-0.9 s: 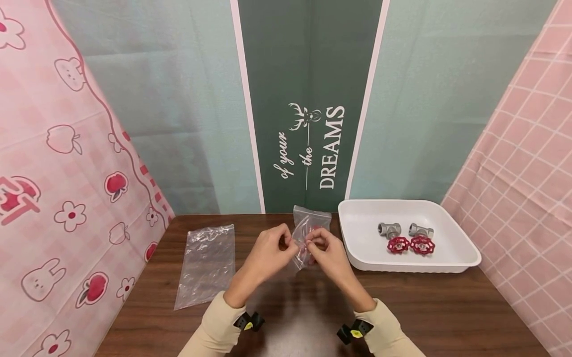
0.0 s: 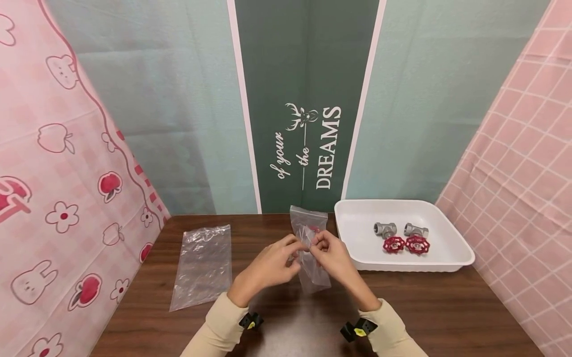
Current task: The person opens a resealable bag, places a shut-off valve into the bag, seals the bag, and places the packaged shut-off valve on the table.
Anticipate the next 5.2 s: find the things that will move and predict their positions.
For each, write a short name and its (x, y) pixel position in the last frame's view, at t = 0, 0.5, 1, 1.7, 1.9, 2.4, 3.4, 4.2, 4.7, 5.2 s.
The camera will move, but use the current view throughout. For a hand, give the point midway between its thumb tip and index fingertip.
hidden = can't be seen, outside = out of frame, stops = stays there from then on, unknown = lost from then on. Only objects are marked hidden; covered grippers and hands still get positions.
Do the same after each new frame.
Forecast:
clear resealable plastic bag: (309, 266) (304, 275) (301, 278) (294, 275) (292, 276) (289, 277) (286, 277) stops
left hand: (308, 259) (312, 267) (304, 269) (298, 266) stops
right hand: (319, 250) (315, 250) (325, 251) (323, 256) (321, 257) (326, 246) (348, 229) (373, 226) (385, 229) (392, 235)

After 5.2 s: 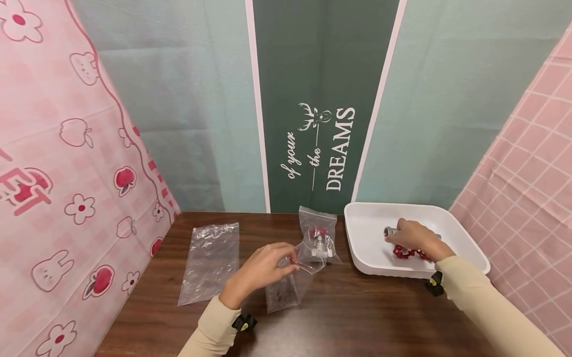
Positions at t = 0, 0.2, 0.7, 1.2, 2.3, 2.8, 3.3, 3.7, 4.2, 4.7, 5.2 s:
metal shut-off valve with red handwheel: (399, 243) (399, 243) (399, 243) (399, 243) (397, 238) (395, 233) (394, 231) (394, 232) (391, 231) (388, 231) (383, 230)

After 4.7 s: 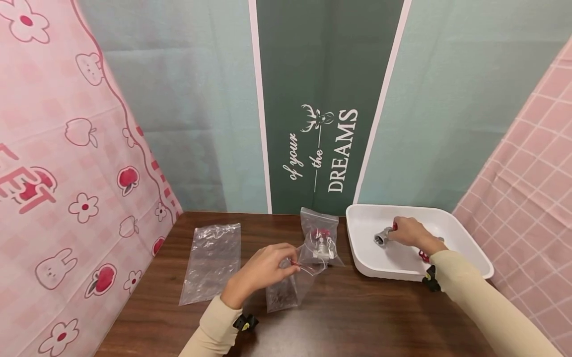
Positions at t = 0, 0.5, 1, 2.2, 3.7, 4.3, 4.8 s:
metal shut-off valve with red handwheel: (390, 233) (384, 232) (380, 231) (374, 233) (358, 240) (346, 247) (337, 253)
right hand: (402, 237) (395, 237) (392, 234) (386, 237) (372, 245) (360, 252) (351, 258)

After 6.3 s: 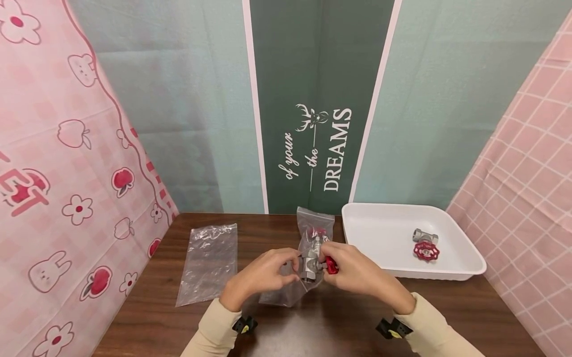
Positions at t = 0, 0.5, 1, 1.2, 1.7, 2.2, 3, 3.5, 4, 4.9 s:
clear resealable plastic bag: (288, 284) (292, 287) (291, 287) (290, 288) (291, 291) (292, 292) stops
metal shut-off valve with red handwheel: (319, 266) (317, 271) (315, 274) (314, 276) (311, 280) (311, 282) (308, 284) (311, 284) (309, 283) (307, 281)
left hand: (303, 278) (308, 279) (309, 282) (310, 282) (312, 284) (312, 285) (312, 289) (312, 288) (311, 287) (307, 280)
right hand: (331, 272) (329, 276) (325, 282) (324, 284) (319, 286) (318, 288) (316, 291) (314, 287) (312, 285) (308, 282)

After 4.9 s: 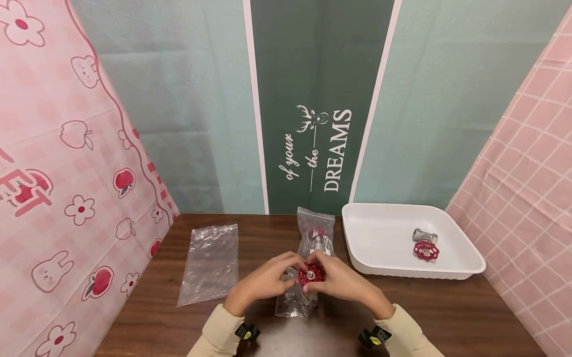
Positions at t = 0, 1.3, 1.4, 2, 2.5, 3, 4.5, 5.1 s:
metal shut-off valve with red handwheel: (308, 281) (313, 281) (314, 281) (309, 282) (307, 280) (304, 283) (305, 284) (305, 295)
left hand: (307, 279) (310, 273) (310, 272) (306, 270) (302, 272) (299, 271) (296, 264) (294, 260)
right hand: (309, 281) (319, 280) (320, 280) (316, 280) (320, 281) (320, 283) (324, 263) (325, 259)

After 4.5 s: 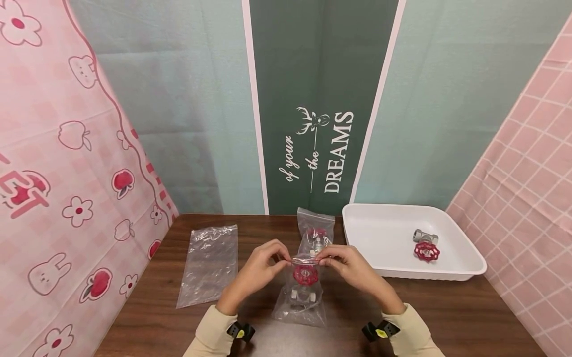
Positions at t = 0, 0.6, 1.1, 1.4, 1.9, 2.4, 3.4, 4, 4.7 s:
clear resealable plastic bag: (302, 292) (302, 290) (302, 285) (303, 280) stops
right hand: (324, 265) (325, 261) (327, 259) (329, 257) (329, 259) (325, 267) (304, 267) (299, 259) (298, 263)

